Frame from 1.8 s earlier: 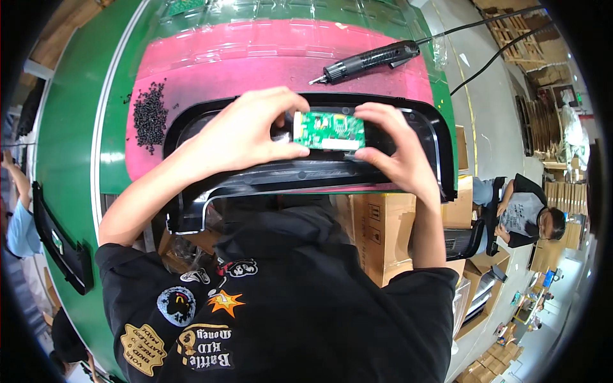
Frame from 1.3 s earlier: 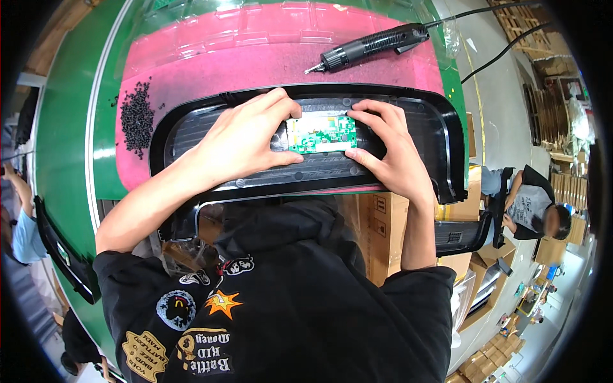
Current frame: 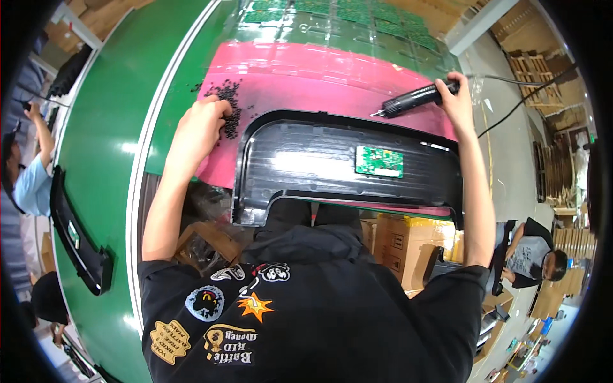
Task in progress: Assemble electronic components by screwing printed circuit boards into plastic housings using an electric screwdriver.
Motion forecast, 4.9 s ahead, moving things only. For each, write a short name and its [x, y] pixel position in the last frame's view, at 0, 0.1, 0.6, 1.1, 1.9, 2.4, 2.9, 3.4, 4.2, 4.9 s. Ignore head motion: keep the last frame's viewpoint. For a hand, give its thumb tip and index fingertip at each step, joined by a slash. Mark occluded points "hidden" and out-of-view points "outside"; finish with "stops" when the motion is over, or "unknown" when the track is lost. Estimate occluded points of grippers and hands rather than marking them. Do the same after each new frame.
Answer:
black electric screwdriver: [418, 98] [422, 88] [449, 119] [466, 165] [387, 110] [414, 122] [443, 137] [453, 127] [410, 100] [430, 87]
pinch of small black screws: hidden hidden [355, 124] [355, 124] [319, 101] [340, 103] [353, 112] [353, 114] [354, 117] hidden
left hand: [217, 124]/[223, 111] [219, 119]/[222, 110] [336, 126]/[341, 118] [352, 132]/[357, 115] [321, 97]/[331, 89] [335, 106]/[342, 94] [344, 113]/[356, 93] [350, 109]/[374, 88] [347, 118]/[357, 108] [344, 113]/[353, 111]
right hand: [436, 79]/[450, 74] [442, 67]/[457, 64] [515, 112]/[479, 76] [557, 208]/[537, 151] [407, 115]/[388, 99] [510, 176]/[479, 120] [531, 205]/[519, 151] [526, 181]/[509, 128] [482, 130]/[453, 93] [462, 93]/[439, 83]

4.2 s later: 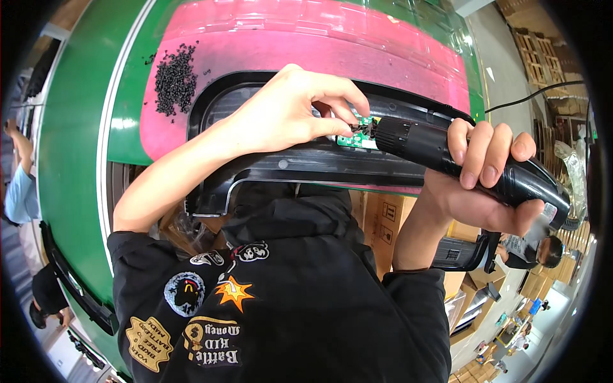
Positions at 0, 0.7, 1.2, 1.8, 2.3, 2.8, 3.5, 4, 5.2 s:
black electric screwdriver: [462, 161] [484, 117] [471, 103] [456, 124] [440, 119] [440, 120] [409, 82] [411, 109] [366, 147]
pinch of small black screws: [354, 127] hidden hidden hidden [333, 104] hidden hidden hidden hidden
left hand: [344, 128]/[360, 113] [339, 109]/[352, 105] [316, 115]/[348, 114] [328, 115]/[344, 103] [325, 110]/[334, 90] [307, 94]/[322, 85] [310, 100]/[312, 93] [305, 113]/[306, 104] [309, 110]/[301, 104]
right hand: [539, 228]/[525, 156] [519, 121]/[486, 89] [491, 95]/[460, 75] [537, 155]/[498, 107] [543, 173]/[494, 97] [528, 167]/[473, 83] [435, 69]/[391, 51] [519, 163]/[438, 71] [373, 198]/[362, 105]

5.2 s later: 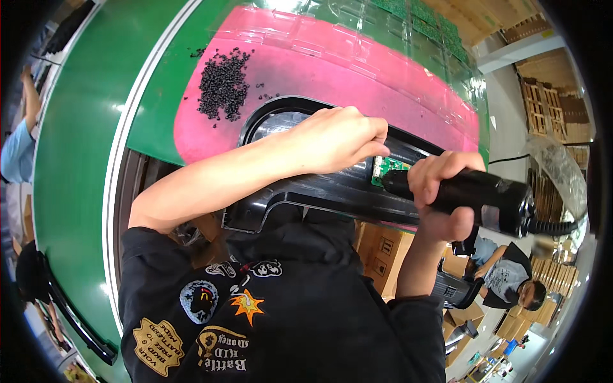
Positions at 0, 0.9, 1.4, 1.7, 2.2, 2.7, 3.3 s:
black electric screwdriver: [458, 193] [481, 231] [481, 230] [473, 216] [476, 218] [486, 239] [489, 242]
left hand: [377, 150]/[368, 143] [385, 181]/[390, 172] [385, 167]/[389, 156] [384, 159]/[388, 152] [371, 168]/[374, 159] [385, 186]/[390, 177] [387, 196]/[400, 183]
right hand: [468, 224]/[450, 163] [519, 289]/[511, 223] [513, 292]/[502, 214] [507, 246]/[475, 185] [499, 268]/[468, 184] [520, 310]/[523, 236] [517, 290]/[515, 231]

